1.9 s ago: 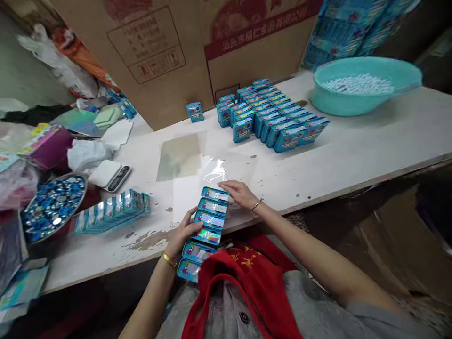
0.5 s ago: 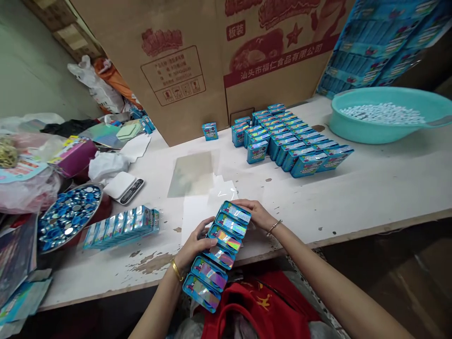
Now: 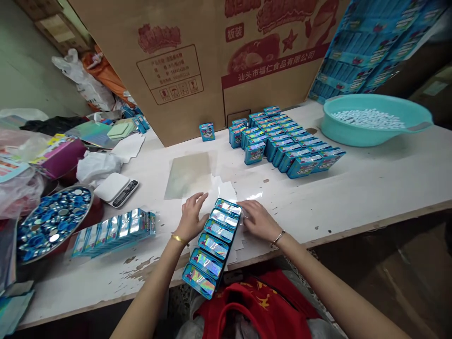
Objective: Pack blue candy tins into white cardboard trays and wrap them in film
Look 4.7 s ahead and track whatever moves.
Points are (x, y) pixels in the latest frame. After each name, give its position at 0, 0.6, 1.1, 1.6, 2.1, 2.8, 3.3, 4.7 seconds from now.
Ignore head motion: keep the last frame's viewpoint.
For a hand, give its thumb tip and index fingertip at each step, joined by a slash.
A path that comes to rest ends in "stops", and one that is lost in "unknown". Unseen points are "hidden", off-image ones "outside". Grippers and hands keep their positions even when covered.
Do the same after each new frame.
tray filled with blue candy tins: (213, 247) (213, 247) (213, 247) (213, 247) (213, 247) (206, 259) (201, 262) (231, 212)
clear film sleeve: (229, 186) (222, 181) (218, 180) (214, 183) (208, 186) (203, 216) (190, 249) (230, 216)
left hand: (208, 212)/(209, 196) (215, 199)/(212, 204) (212, 201)/(211, 205) (205, 198)/(204, 206) (199, 209)/(198, 216) (188, 248)/(186, 259) unknown
right hand: (244, 217)/(234, 206) (243, 206)/(243, 211) (242, 206)/(241, 211) (235, 204)/(234, 209) (230, 213)/(229, 218) (228, 253)/(228, 257) (236, 273)/(243, 279) (268, 217)/(275, 230)

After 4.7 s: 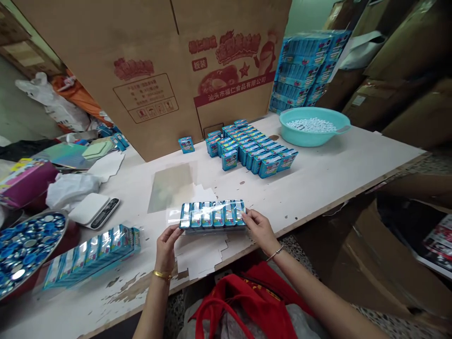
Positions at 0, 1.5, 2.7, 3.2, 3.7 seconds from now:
tray filled with blue candy tins: (212, 216) (264, 204) (272, 222) (54, 291) outside
clear film sleeve: (206, 215) (261, 203) (270, 218) (49, 291) (2, 310)
left hand: (180, 229)/(182, 227) (230, 196)/(233, 204) (231, 201)/(228, 209) (15, 246)/(10, 268) unknown
right hand: (242, 214)/(250, 225) (297, 193)/(295, 205) unknown

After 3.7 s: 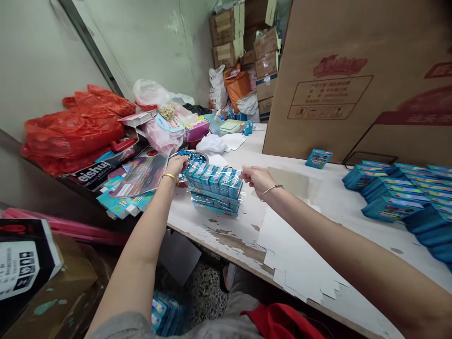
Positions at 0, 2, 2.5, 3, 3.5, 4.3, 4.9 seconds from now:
tray filled with blue candy tins: (214, 181) (229, 171) stops
clear film sleeve: (214, 179) (209, 164) stops
white and blue folding cardboard tray: (300, 250) (346, 249) (349, 272) (371, 281) (421, 287) (427, 281) (418, 264)

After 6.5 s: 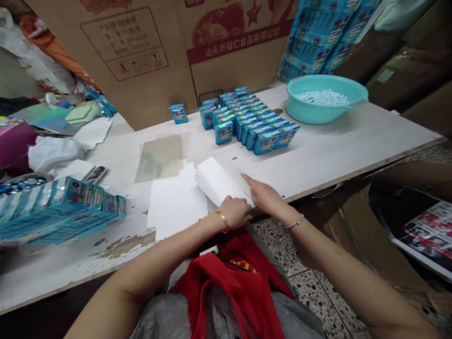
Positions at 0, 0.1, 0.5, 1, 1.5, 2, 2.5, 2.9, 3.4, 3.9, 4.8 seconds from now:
white and blue folding cardboard tray: (222, 186) (221, 187) (242, 190) (242, 185) (247, 185) (250, 189) (250, 190) (249, 182) (250, 178) (249, 179) (252, 184)
left hand: (248, 212)/(245, 210) (247, 194)/(245, 188) (238, 177)/(241, 174) (235, 168)/(241, 167) (240, 176)/(241, 169) (241, 175)/(244, 173) (245, 172)/(245, 174) (244, 196)/(251, 187) (248, 184)/(247, 180) (239, 188)/(240, 188) (243, 177)/(251, 175)
right hand: (253, 192)/(240, 176) (256, 194)/(240, 179) (266, 188)/(250, 180) (268, 179)/(257, 172) (259, 179)/(258, 173) (266, 174)/(261, 176) (264, 173)/(259, 173) (268, 172)/(259, 171) (262, 193)/(261, 179) (264, 192)/(263, 193) (261, 195)/(252, 182)

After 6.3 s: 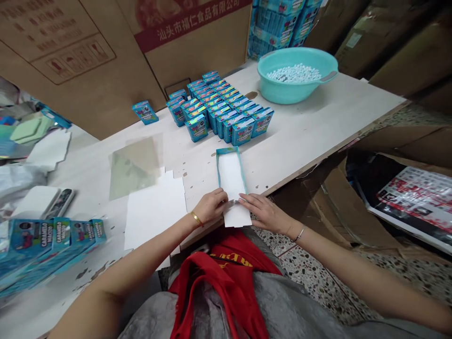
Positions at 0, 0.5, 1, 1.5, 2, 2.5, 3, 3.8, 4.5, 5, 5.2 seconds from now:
white and blue folding cardboard tray: (232, 182) (231, 175) (227, 175) (226, 178) (233, 190) (241, 184) (236, 188) (231, 185) (223, 183) (222, 185) (219, 178)
bunch of three blue candy tins: hidden hidden hidden (235, 126) (234, 123) (237, 129) (241, 145) (219, 152) stops
bunch of three blue candy tins: hidden hidden (190, 122) (190, 122) (190, 122) (190, 122) (190, 122) (190, 122) (193, 124) (174, 163) (223, 179)
left hand: (230, 201)/(228, 205) (230, 196)/(230, 188) (231, 204)/(227, 206) (235, 208)/(229, 207) (247, 133)/(228, 107) (243, 137)/(234, 105) (242, 154)/(236, 108) (224, 140)/(220, 104) (200, 133)/(193, 102) (187, 176)/(151, 130) (222, 198)/(211, 150)
right hand: (250, 217)/(238, 201) (239, 204)/(237, 194) (236, 201)/(232, 194) (240, 187)/(235, 171) (251, 193)/(247, 177) (260, 188)/(256, 173) (255, 183)/(251, 169) (250, 182)/(247, 165) (239, 180)/(232, 165) stops

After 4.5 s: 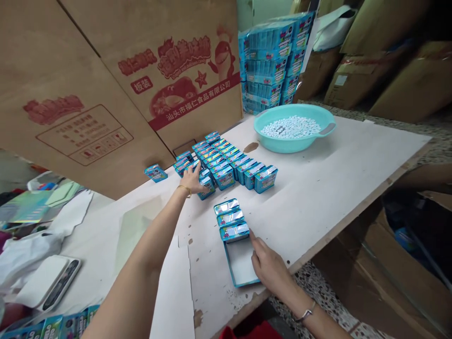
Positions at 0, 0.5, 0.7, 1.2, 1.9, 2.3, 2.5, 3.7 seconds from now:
bunch of three blue candy tins: (203, 184) (179, 256) (237, 274) (241, 264) (238, 259) (243, 266) (245, 270) (245, 270)
clear film sleeve: hidden hidden hidden hidden hidden (145, 239) (145, 239) (159, 338)
left hand: (210, 193)/(201, 165) (192, 285)/(156, 226) (237, 309)/(217, 247) (239, 291)/(240, 243) (242, 286)/(248, 254) (263, 305)/(261, 265) (203, 260)/(200, 245) outside
right hand: (258, 254)/(247, 231) (254, 249)/(245, 233) (254, 252)/(244, 233) (257, 250)/(246, 227) (262, 270)/(248, 246) (263, 275)/(254, 248) (273, 272)/(265, 249) outside

